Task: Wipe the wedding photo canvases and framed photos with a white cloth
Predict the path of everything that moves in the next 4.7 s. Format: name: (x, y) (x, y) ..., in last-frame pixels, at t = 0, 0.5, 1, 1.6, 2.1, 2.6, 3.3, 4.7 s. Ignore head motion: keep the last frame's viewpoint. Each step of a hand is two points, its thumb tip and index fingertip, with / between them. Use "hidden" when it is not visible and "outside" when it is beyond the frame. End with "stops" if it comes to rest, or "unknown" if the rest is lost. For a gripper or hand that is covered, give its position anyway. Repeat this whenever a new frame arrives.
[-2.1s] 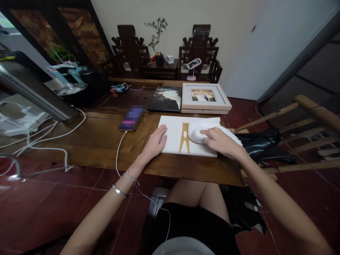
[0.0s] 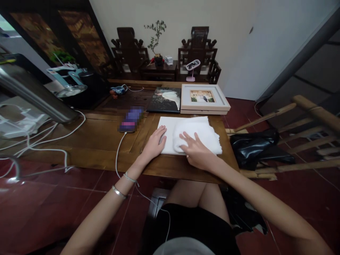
white cloth: (197, 137) (193, 131) (189, 134) (189, 123) (180, 142) (179, 119) (209, 125) (211, 140)
left hand: (166, 136)/(169, 130) (166, 136)/(169, 130) (166, 137)/(169, 130) (166, 135)/(168, 129) (158, 128)/(162, 122) (165, 135)/(168, 130) stops
right hand: (189, 154)/(180, 149) (189, 145)/(179, 144) (178, 152)/(172, 147) (181, 134)/(174, 130) (171, 164)/(168, 161) (171, 126)/(166, 126) (206, 132)/(202, 135) (215, 153)/(212, 158)

